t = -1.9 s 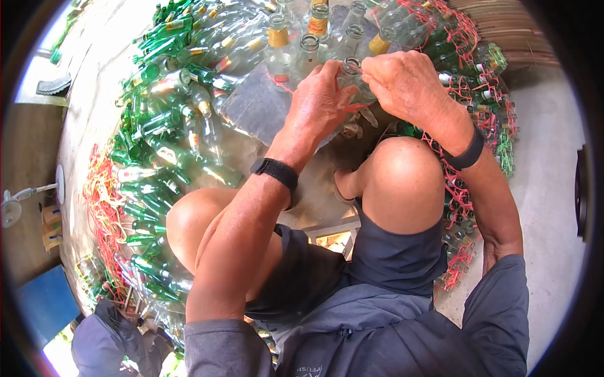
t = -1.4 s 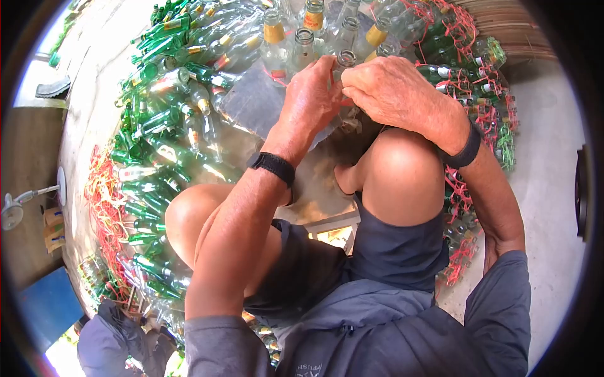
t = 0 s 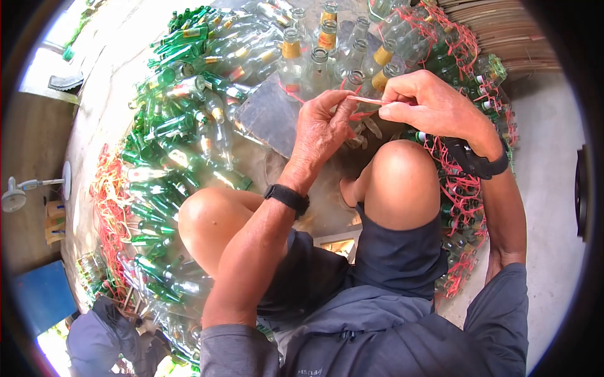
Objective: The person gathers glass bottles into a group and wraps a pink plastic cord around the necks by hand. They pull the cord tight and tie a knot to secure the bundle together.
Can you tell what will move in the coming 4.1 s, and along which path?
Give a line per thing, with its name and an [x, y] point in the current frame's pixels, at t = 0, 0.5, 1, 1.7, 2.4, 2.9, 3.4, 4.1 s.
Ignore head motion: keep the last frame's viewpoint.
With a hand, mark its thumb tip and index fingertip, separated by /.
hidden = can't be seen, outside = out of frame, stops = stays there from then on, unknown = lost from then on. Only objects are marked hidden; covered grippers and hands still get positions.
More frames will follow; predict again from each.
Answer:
pink plastic cord: [365, 100] [365, 73] [380, 51] [305, 13] [283, 39] [286, 38] [288, 33] [292, 23]
left hand: [354, 100]/[357, 100] [344, 82]/[355, 89] [331, 80]/[345, 86] [313, 75]/[328, 81] [300, 73]/[317, 82] [302, 73]/[317, 82] [303, 72]/[316, 81] [308, 71]/[321, 82]
right hand: [386, 110]/[394, 112] [393, 66]/[398, 71] [441, 44]/[453, 53] outside [294, 7]/[305, 8] [317, 4]/[332, 10] [329, 3]/[340, 13] [383, 29]/[381, 35]

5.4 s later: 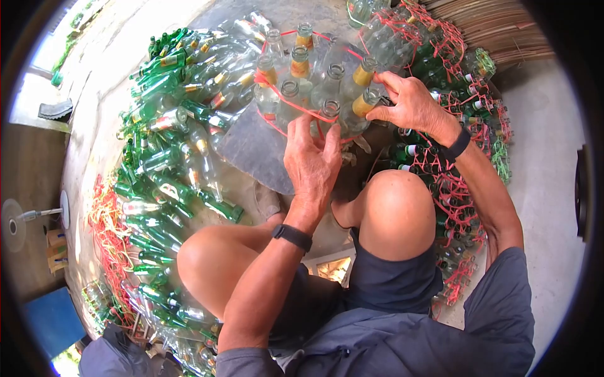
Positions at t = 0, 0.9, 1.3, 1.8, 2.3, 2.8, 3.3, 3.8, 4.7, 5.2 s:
pink plastic cord: [293, 105] [293, 103] [294, 103] [293, 101] [294, 103] [297, 102] [298, 102] [297, 101] [317, 117] [315, 116]
left hand: [333, 129]/[318, 116] [332, 131]/[316, 115] [331, 133]/[317, 118] [330, 133]/[315, 115] [335, 141]/[325, 128] [363, 127]/[346, 99] [361, 120]/[350, 101] [360, 124]/[344, 103] [325, 130]/[312, 110] [327, 127]/[316, 108]
right hand: [368, 118]/[376, 83] [364, 115]/[375, 90] [364, 116]/[374, 97] [364, 116]/[375, 100] [364, 116]/[375, 107] [365, 116]/[377, 110] [378, 115]/[383, 116] [373, 123]/[378, 122] [368, 126]/[373, 125] [339, 138]/[346, 137]

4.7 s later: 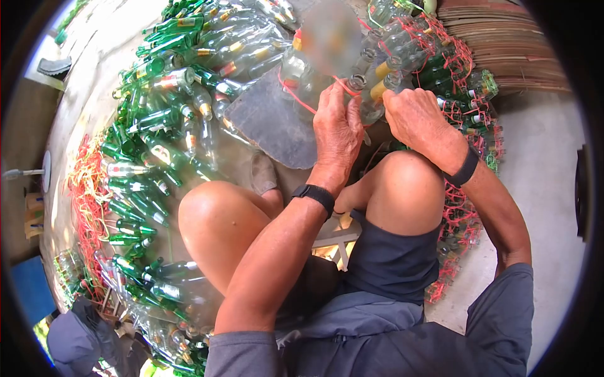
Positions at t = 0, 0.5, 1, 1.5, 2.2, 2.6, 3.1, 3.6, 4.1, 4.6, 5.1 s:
pink plastic cord: [347, 89] [348, 86] [329, 68] [327, 66] [331, 70] [336, 73] [335, 70] [328, 64] [337, 71] [342, 74] [343, 72]
left hand: [354, 102]/[345, 81] [357, 99]/[349, 80] [354, 102]/[352, 83] [360, 98]/[351, 89] [356, 100]/[349, 83] [359, 97]/[349, 80] [359, 95]/[349, 81] [345, 98]/[350, 88] [366, 96]/[352, 79] stops
right hand: [393, 106]/[396, 107] [368, 110]/[375, 111] [355, 98]/[360, 96] [356, 94]/[360, 93] [359, 93]/[366, 90] [365, 117]/[370, 116] [365, 115]/[368, 114] [354, 98]/[358, 93] [347, 70]/[353, 69] [350, 67]/[358, 64] [364, 67]/[372, 66]

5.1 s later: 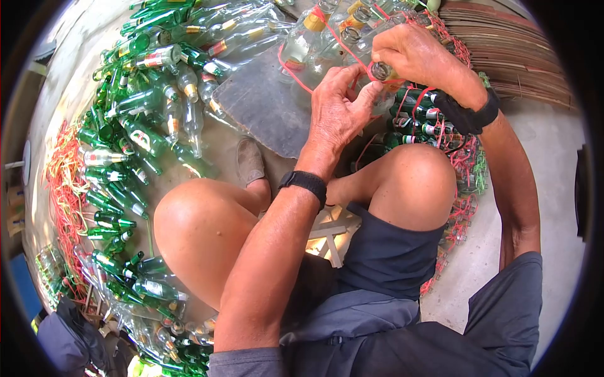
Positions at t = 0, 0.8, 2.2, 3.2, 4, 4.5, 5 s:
pink plastic cord: [357, 58] [361, 63] [361, 64] [367, 75] [358, 66] [360, 65] [368, 61]
left hand: [382, 86]/[362, 71] [380, 88]/[363, 71] [379, 93]/[366, 100] [347, 67]/[341, 65] [345, 59]/[330, 72] [347, 57]/[332, 70] [359, 59]/[349, 66]
right hand: [381, 56]/[389, 56] [400, 89]/[402, 90] [370, 139]/[368, 130] [365, 238]/[359, 228] [394, 67]/[360, 63] [386, 68]/[368, 59] [397, 52]/[399, 48]

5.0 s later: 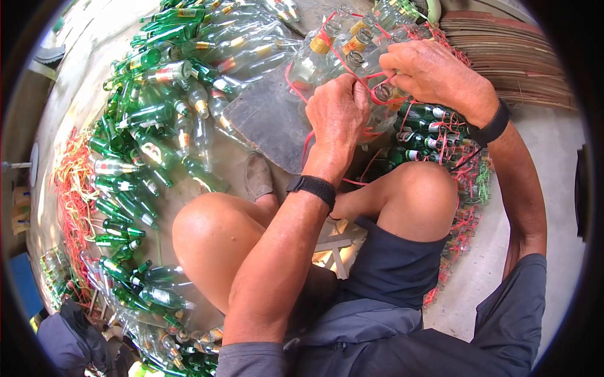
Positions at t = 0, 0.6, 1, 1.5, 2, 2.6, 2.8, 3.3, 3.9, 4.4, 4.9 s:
pink plastic cord: [370, 83] [378, 80] [380, 77] [380, 78] [375, 83] [373, 83] [367, 82] [353, 77] [352, 81] [361, 77] [368, 76]
left hand: [362, 81]/[353, 87] [365, 84]/[361, 89] [364, 84]/[361, 88] [362, 84]/[362, 89] [358, 88]/[357, 93] [356, 87]/[353, 94] [353, 85]/[352, 92] [332, 77]/[330, 84] [330, 84]/[325, 89] [337, 73]/[335, 76] [362, 55]/[352, 53]
right hand: [397, 74]/[399, 70] [406, 63]/[418, 62] [400, 50]/[408, 53] [392, 49]/[397, 54] [396, 57]/[385, 60] [395, 60]/[394, 56] [375, 90]/[395, 63] [369, 83]/[382, 54] [368, 85]/[381, 52] [370, 85]/[385, 55] [373, 82]/[385, 57]

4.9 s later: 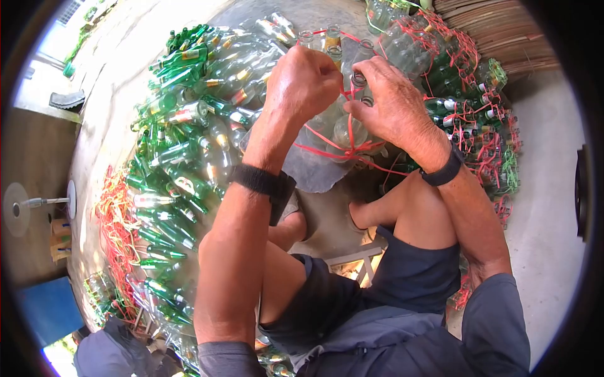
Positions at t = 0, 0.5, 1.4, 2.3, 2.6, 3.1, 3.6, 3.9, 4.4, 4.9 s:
pink plastic cord: [347, 95] [348, 94] [338, 97] [345, 94] [352, 97] [339, 103] [352, 108] stops
left hand: [335, 77]/[328, 75] [319, 71]/[320, 68] [319, 86]/[313, 82] [316, 72]/[314, 74] [335, 66]/[334, 68] [316, 108]/[308, 111] [329, 110]/[328, 115] [333, 112]/[333, 114] [340, 115]/[339, 117] [344, 114]/[344, 113]
right hand: [354, 99]/[360, 71] [360, 101]/[361, 70] [357, 101]/[357, 69] [361, 106]/[358, 69] [362, 109]/[359, 69] [362, 103]/[359, 66] [376, 83]/[366, 70] [376, 84]/[372, 77] [376, 81]/[377, 76] [378, 83]/[377, 81]

